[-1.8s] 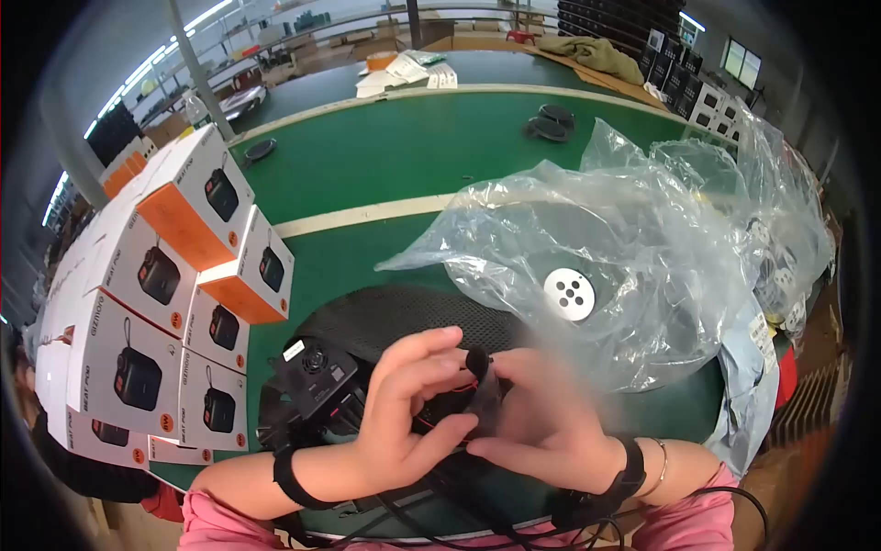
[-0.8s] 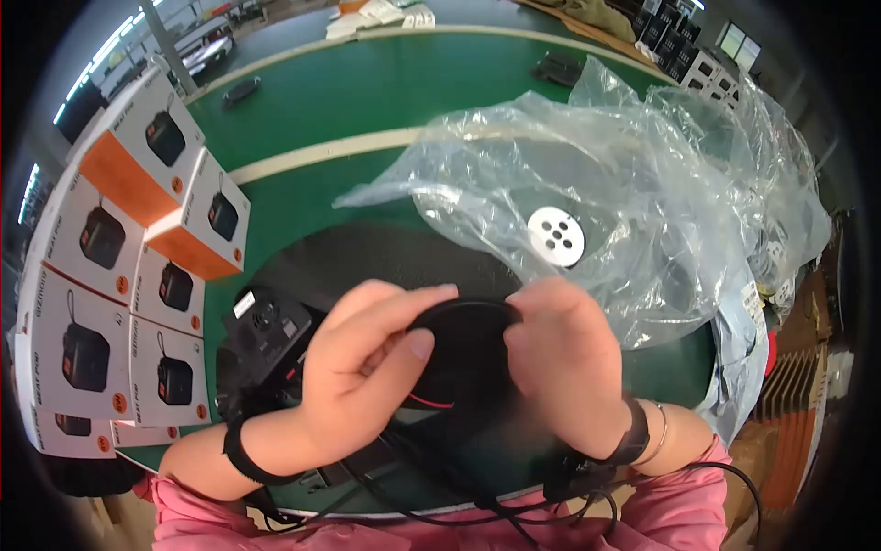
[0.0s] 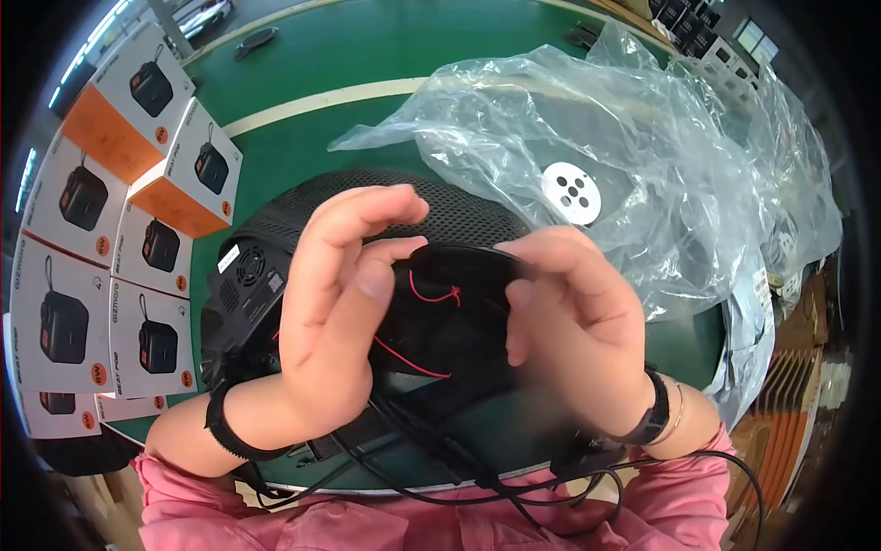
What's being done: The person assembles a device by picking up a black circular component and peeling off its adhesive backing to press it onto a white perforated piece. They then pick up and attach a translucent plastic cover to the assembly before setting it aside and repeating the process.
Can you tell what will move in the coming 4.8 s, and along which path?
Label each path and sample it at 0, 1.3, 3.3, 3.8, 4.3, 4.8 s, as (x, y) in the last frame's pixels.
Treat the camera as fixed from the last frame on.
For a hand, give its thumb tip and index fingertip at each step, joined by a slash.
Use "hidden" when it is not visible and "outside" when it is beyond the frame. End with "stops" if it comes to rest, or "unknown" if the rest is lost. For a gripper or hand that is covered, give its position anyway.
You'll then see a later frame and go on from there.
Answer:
black circular component: (461, 282) (455, 306) hidden (466, 324) (494, 319) (515, 289)
left hand: (384, 277)/(404, 194) (436, 318)/(473, 269) unknown
right hand: (522, 301)/(511, 254) (488, 361)/(461, 332) unknown

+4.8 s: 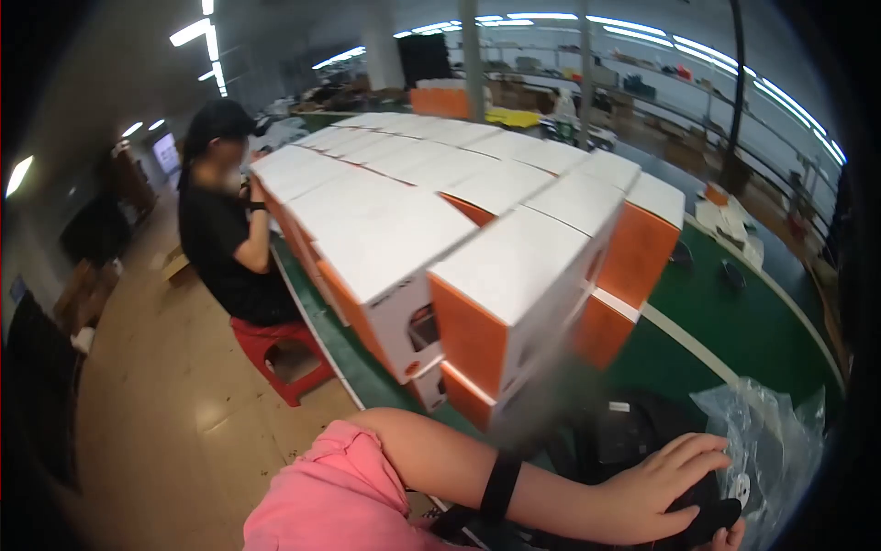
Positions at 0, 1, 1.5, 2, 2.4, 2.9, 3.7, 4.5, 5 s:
black circular component: (713, 519) hidden hidden hidden (670, 547) outside stops
left hand: (687, 508)/(718, 464) (657, 550)/(647, 543) unknown
right hand: (718, 531)/(724, 516) outside/(678, 548) unknown

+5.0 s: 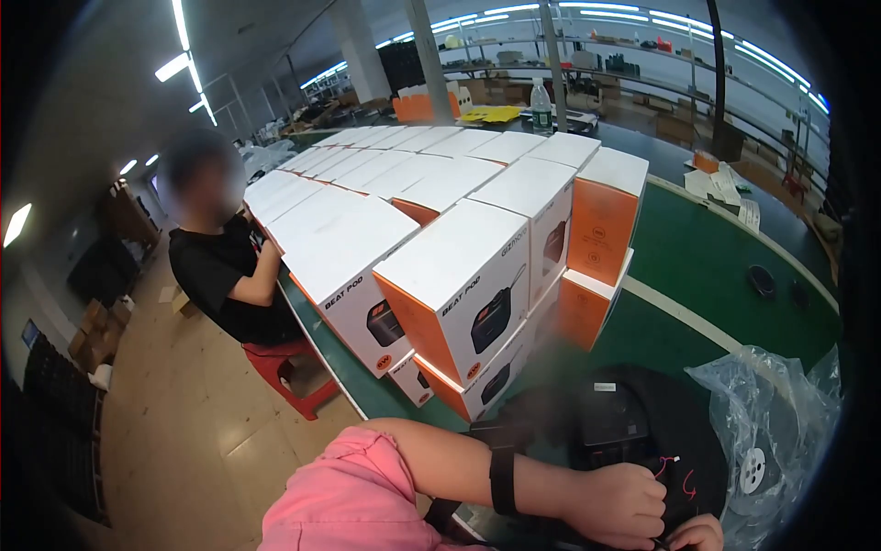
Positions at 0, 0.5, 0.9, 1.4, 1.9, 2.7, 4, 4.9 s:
black circular component: (663, 543) (662, 545) (664, 546) (667, 538) (665, 541) (668, 540) (683, 536) (675, 539)
left hand: (649, 549)/(638, 532) (642, 546)/(632, 530) (642, 543)/(648, 529) (645, 539)/(639, 522) (653, 544)/(661, 533) (647, 547)/(650, 542) outside (644, 544)/(647, 535)
right hand: (662, 550)/(672, 550) (661, 550)/(673, 548) outside/(678, 549) (666, 546)/(676, 540) (657, 546)/(668, 539) (658, 546)/(668, 534) (690, 532)/(699, 513) (657, 548)/(677, 521)

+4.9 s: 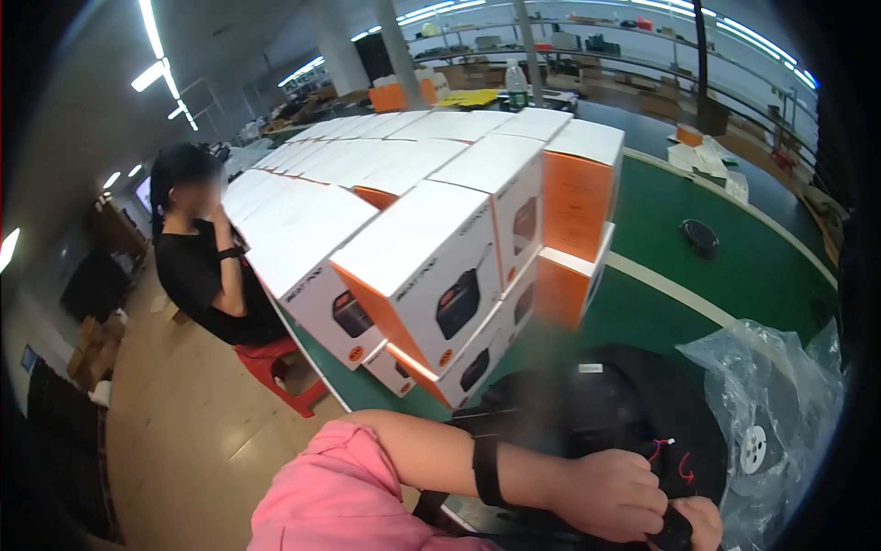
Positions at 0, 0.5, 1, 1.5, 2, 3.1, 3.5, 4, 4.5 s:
left hand: (639, 533)/(641, 524) (634, 532)/(650, 522) (631, 530)/(649, 523) (624, 541)/(634, 532) outside/(626, 539) (631, 548)/(634, 538) (630, 547)/(632, 540) (629, 545)/(631, 538) (631, 544)/(628, 534)
right hand: (654, 537)/(673, 509) (653, 536)/(668, 518) (657, 536)/(692, 494) unknown

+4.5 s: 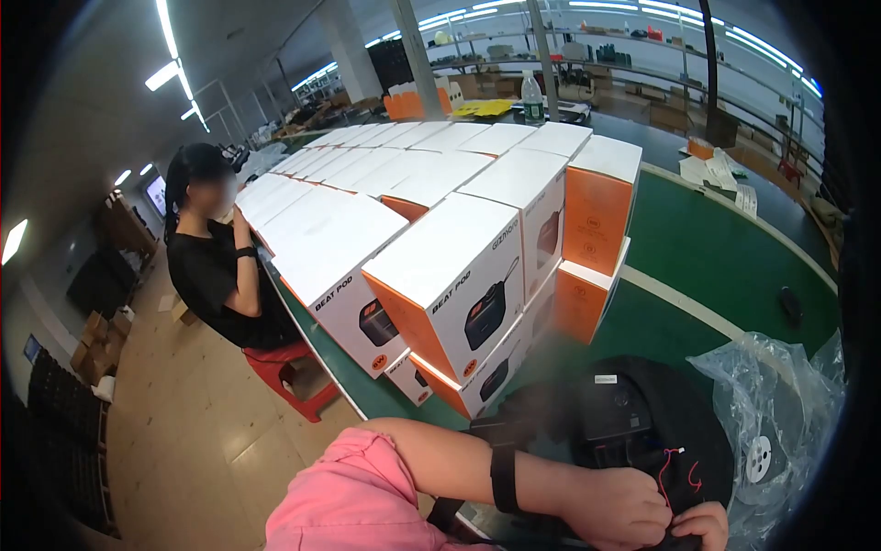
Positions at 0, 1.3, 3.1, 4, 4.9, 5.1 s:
black circular component: (681, 541) (675, 532) (672, 533) (672, 545) (711, 517) (711, 520)
left hand: (642, 549)/(640, 539) (642, 545)/(638, 534) outside/(633, 538) (627, 542)/(650, 535) (698, 265)/(690, 247) (698, 282)/(697, 260)

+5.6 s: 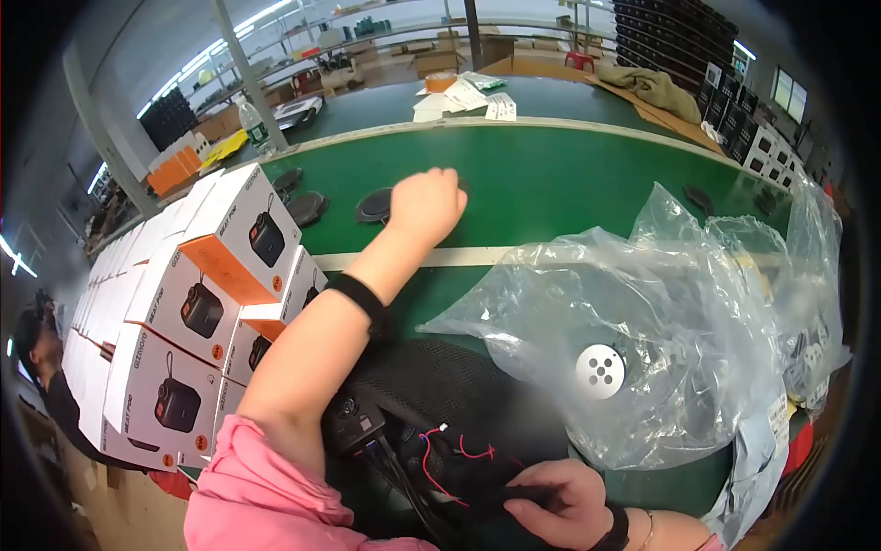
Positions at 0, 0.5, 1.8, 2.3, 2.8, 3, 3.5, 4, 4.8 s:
black circular component: (520, 497) (517, 493) (521, 491) (526, 483) (514, 491) (514, 491) (518, 491) (514, 493) (538, 504)
black disc with translucent cover: (458, 190) hidden (395, 330) stops
black disc with translucent cover: (306, 209) (306, 209) (360, 199) (367, 225) (308, 356) (304, 359) (298, 365) (292, 369) (356, 505)
left hand: (452, 197)/(444, 194) (467, 317)/(426, 312) (368, 214)/(354, 194) (386, 251)/(370, 229) (342, 384)/(326, 347) (343, 390)/(330, 354) (304, 358)/(312, 342) (310, 360)/(314, 337) (418, 507)/(433, 500)
right hand: (512, 504)/(524, 481) (507, 510)/(519, 482) (513, 502)/(523, 479) (520, 494)/(530, 471) (511, 498)/(515, 470) (512, 498)/(516, 470) (515, 498)/(519, 468) (515, 501)/(517, 473) (546, 508)/(539, 480)

